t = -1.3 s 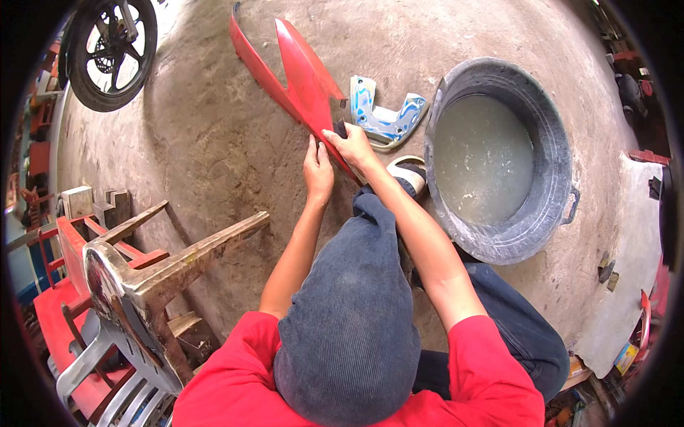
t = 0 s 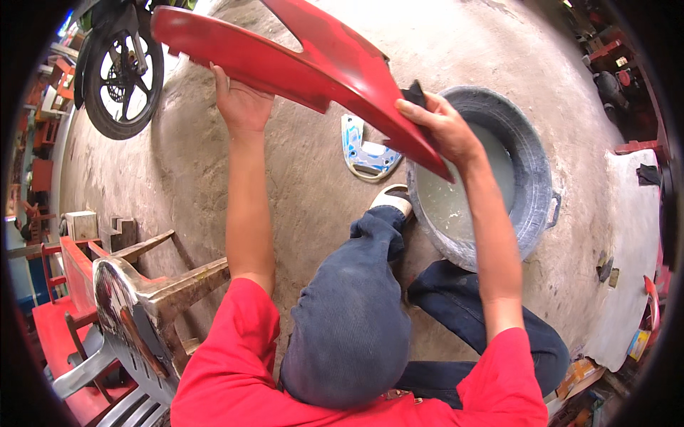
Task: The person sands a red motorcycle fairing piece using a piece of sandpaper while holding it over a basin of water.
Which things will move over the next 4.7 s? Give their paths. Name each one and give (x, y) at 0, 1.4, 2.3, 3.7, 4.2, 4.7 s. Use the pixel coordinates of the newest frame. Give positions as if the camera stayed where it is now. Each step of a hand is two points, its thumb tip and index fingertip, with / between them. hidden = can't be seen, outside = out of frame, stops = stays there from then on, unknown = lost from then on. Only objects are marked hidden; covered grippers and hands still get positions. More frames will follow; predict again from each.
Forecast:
red motorcycle fairing panel: (310, 66) (471, 137) (467, 129) (464, 184) (460, 185) (468, 189)
small gray piece of sandpaper: (414, 96) hidden (471, 189) (508, 175) (461, 181) (508, 163)
left hand: (210, 68)/(239, 45) (422, 169)/(413, 152) (547, 61)/(539, 70) (458, 151)/(483, 168) (447, 184)/(469, 170) (447, 195)/(467, 174)
right hand: (402, 103)/(389, 108) (590, 93)/(583, 94) (472, 191)/(468, 185) (489, 193)/(505, 169) (455, 204)/(459, 177) (500, 181)/(509, 160)

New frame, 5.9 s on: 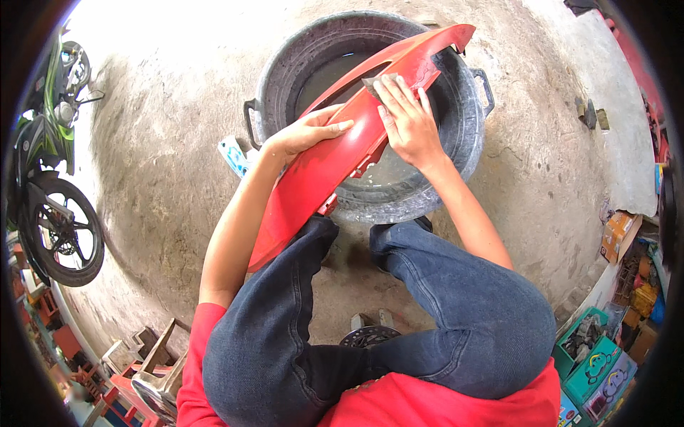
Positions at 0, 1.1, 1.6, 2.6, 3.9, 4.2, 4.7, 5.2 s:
red motorcycle fairing panel: (344, 137) (350, 138) (348, 137) (358, 117) (349, 133) (351, 128) (356, 122) (357, 122)
small gray piece of sandpaper: (378, 85) (398, 75) (360, 122) (355, 138) (363, 96) (366, 117) (414, 87) (390, 109)
left hand: (351, 126)/(360, 112) (319, 135)/(315, 139) (321, 137)/(314, 141) (314, 139)/(312, 141) (346, 167)/(315, 131) stops
right hand: (380, 113)/(376, 84) (397, 96)/(399, 76) (368, 147)/(361, 123) (367, 165)/(352, 141) (367, 124)/(356, 101) (377, 140)/(364, 116) (409, 113)/(409, 88) (394, 133)/(385, 107)

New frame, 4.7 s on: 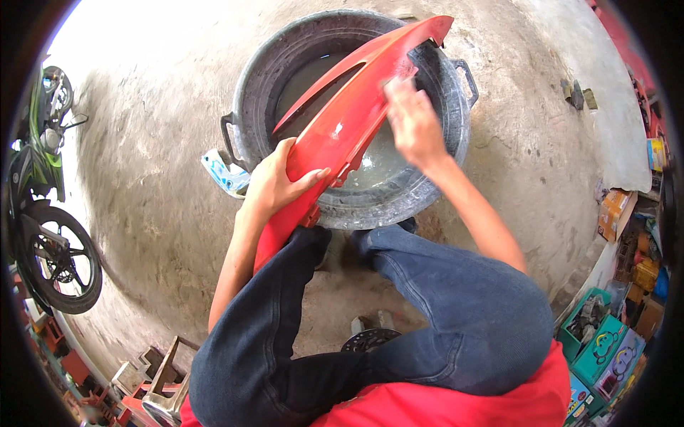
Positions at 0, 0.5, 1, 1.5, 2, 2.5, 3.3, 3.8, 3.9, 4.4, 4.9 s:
small gray piece of sandpaper: (394, 84) (371, 110) (342, 162) (397, 76) (337, 119) (402, 50) (372, 99) (358, 116) (386, 85) (340, 169) (374, 130)
left hand: (324, 174)/(293, 140) (327, 172)/(295, 139) (308, 156)/(295, 140) (310, 158)/(295, 140) (314, 161)/(297, 141) (315, 159)/(297, 139) (313, 160)/(295, 139) (312, 157)/(300, 140) (308, 156)/(296, 140) stops
right hand: (390, 112)/(389, 86) (377, 134)/(366, 108) (356, 191)/(335, 169) (391, 103)/(382, 76) (354, 143)/(333, 120) (396, 69)/(393, 48) (371, 124)/(361, 96) (366, 144)/(351, 117) (382, 113)/(379, 84) (357, 196)/(337, 171) (374, 158)/(363, 132)

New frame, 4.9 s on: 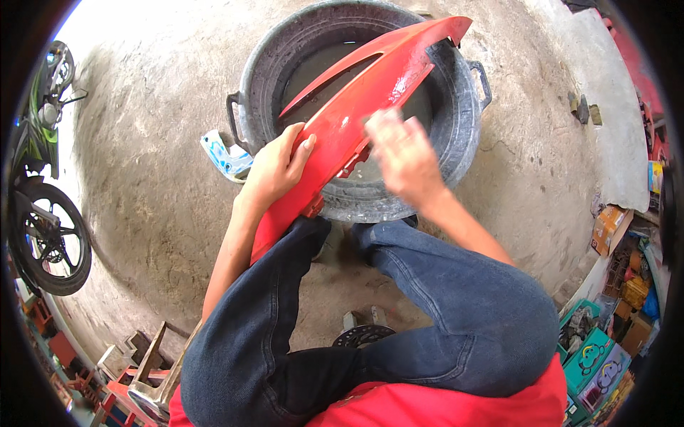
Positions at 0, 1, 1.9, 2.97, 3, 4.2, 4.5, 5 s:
small gray piece of sandpaper: (382, 122) (420, 55) (332, 154) (338, 117) (354, 92) (390, 74) (401, 69) (341, 122)
left hand: (311, 141)/(302, 126) (310, 142)/(300, 127) (309, 144)/(299, 127) (313, 147)/(300, 127) (314, 148)/(300, 127) (329, 169)/(298, 125) stops
right hand: (379, 150)/(370, 124) (413, 76)/(411, 53) (348, 180)/(328, 157) (357, 128)/(339, 107) (362, 117)/(345, 96) (388, 102)/(376, 74) (400, 97)/(392, 69) (354, 143)/(337, 118)

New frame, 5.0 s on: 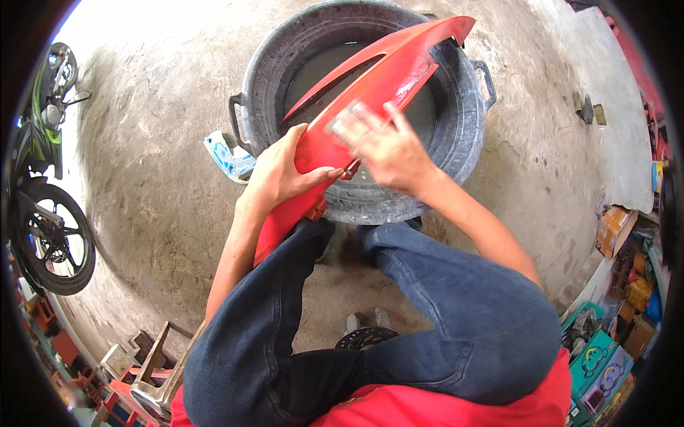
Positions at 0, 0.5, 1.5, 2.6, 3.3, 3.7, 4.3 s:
small gray piece of sandpaper: (348, 122) (369, 71) (386, 74) (365, 126) (404, 110) (391, 127) (410, 62)
right hand: (361, 143)/(344, 118) (374, 96)/(361, 73) (382, 101)/(377, 77) (368, 161)/(353, 135) (389, 139)/(387, 114) (375, 161)/(369, 134) (402, 83)/(399, 58)

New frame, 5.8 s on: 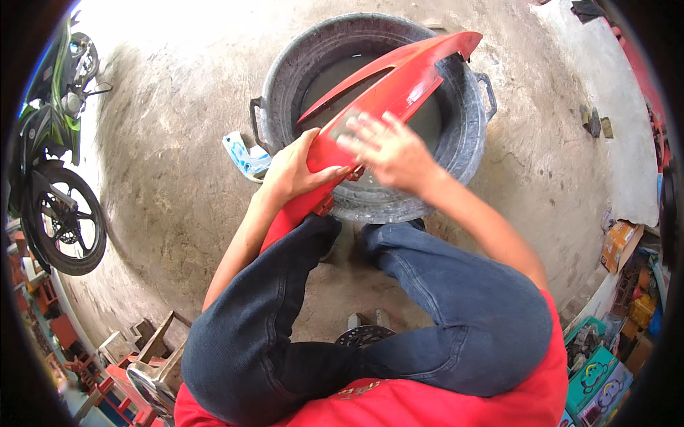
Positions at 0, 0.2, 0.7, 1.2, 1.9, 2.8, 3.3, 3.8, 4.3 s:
small gray piece of sandpaper: (347, 130) (395, 93) (382, 91) (377, 119) (369, 140) (363, 122) (386, 86) (402, 75) (419, 69)
left hand: (343, 173)/(314, 129) (347, 174)/(319, 130) (348, 179)/(322, 127) (343, 180)/(316, 129) (340, 165)/(320, 130) (314, 140)/(318, 133) stops
right hand: (364, 155)/(347, 135) (387, 119)/(385, 95) (375, 119)/(374, 93) (378, 146)/(367, 126) (373, 175)/(360, 152) (366, 149)/(357, 131) (388, 109)/(381, 88) (400, 94)/(397, 77) (415, 86)/(412, 67)

